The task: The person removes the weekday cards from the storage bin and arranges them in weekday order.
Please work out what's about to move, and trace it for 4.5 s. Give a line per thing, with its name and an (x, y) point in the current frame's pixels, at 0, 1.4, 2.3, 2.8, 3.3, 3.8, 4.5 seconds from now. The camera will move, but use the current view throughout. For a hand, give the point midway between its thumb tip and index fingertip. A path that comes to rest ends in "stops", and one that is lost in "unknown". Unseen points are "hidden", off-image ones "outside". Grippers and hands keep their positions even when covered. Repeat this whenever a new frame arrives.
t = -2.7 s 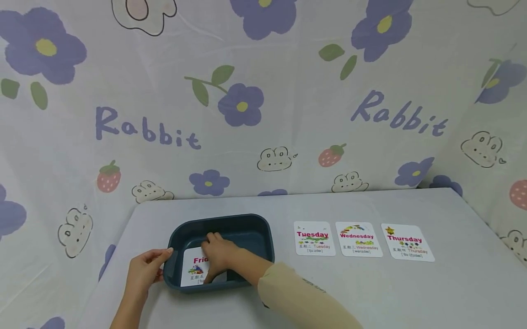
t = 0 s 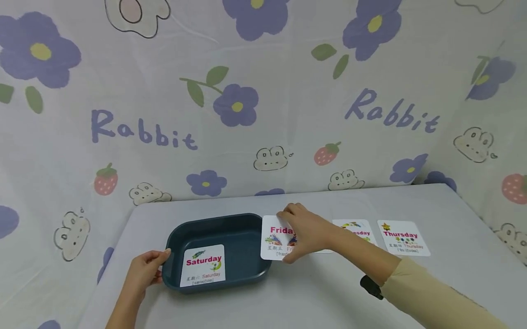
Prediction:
Friday card: (284, 239) (323, 284) (318, 281) stops
right hand: (283, 231) (317, 274) (307, 263) (282, 240) (252, 235) (229, 236) (212, 247)

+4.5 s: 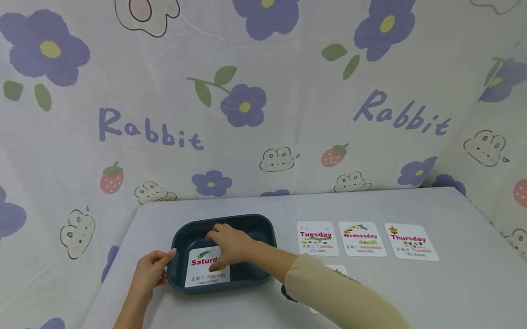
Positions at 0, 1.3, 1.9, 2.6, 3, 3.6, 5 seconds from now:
Saturday card: (207, 266) (208, 266) (209, 265) (209, 266) (216, 261) (223, 244) (327, 236)
right hand: (218, 247) (218, 256) (220, 257) (220, 256) (222, 251) (228, 236) (323, 230)

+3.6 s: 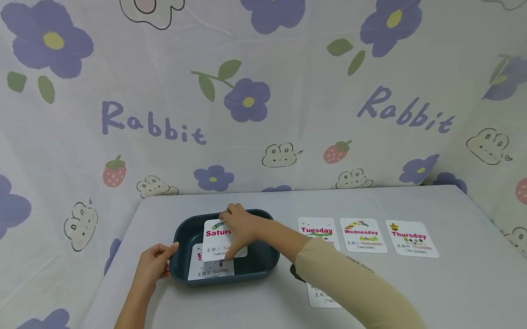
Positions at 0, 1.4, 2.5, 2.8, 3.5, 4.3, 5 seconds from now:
Saturday card: (225, 239) (329, 232) (387, 262) (384, 273) (382, 283) stops
right hand: (230, 231) (325, 226) (376, 255) (373, 264) (371, 274) (369, 266) (325, 243)

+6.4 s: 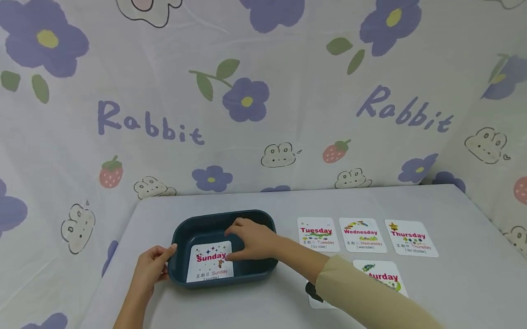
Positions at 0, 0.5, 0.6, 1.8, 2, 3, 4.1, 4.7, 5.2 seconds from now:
right hand: (234, 240) (224, 252) (224, 252) stops

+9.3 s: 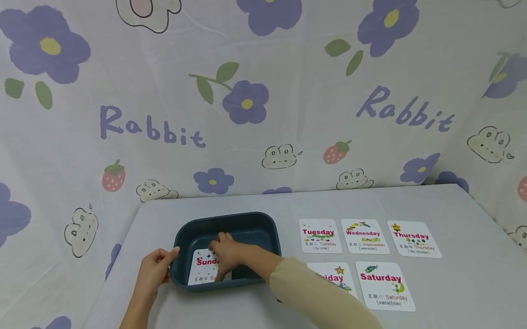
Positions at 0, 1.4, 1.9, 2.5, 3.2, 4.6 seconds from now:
Sunday card: (211, 265) (216, 261) (214, 253) (232, 240) (286, 240) (424, 272)
right hand: (222, 256) (224, 252) (222, 245) (236, 233) (286, 233) (410, 266)

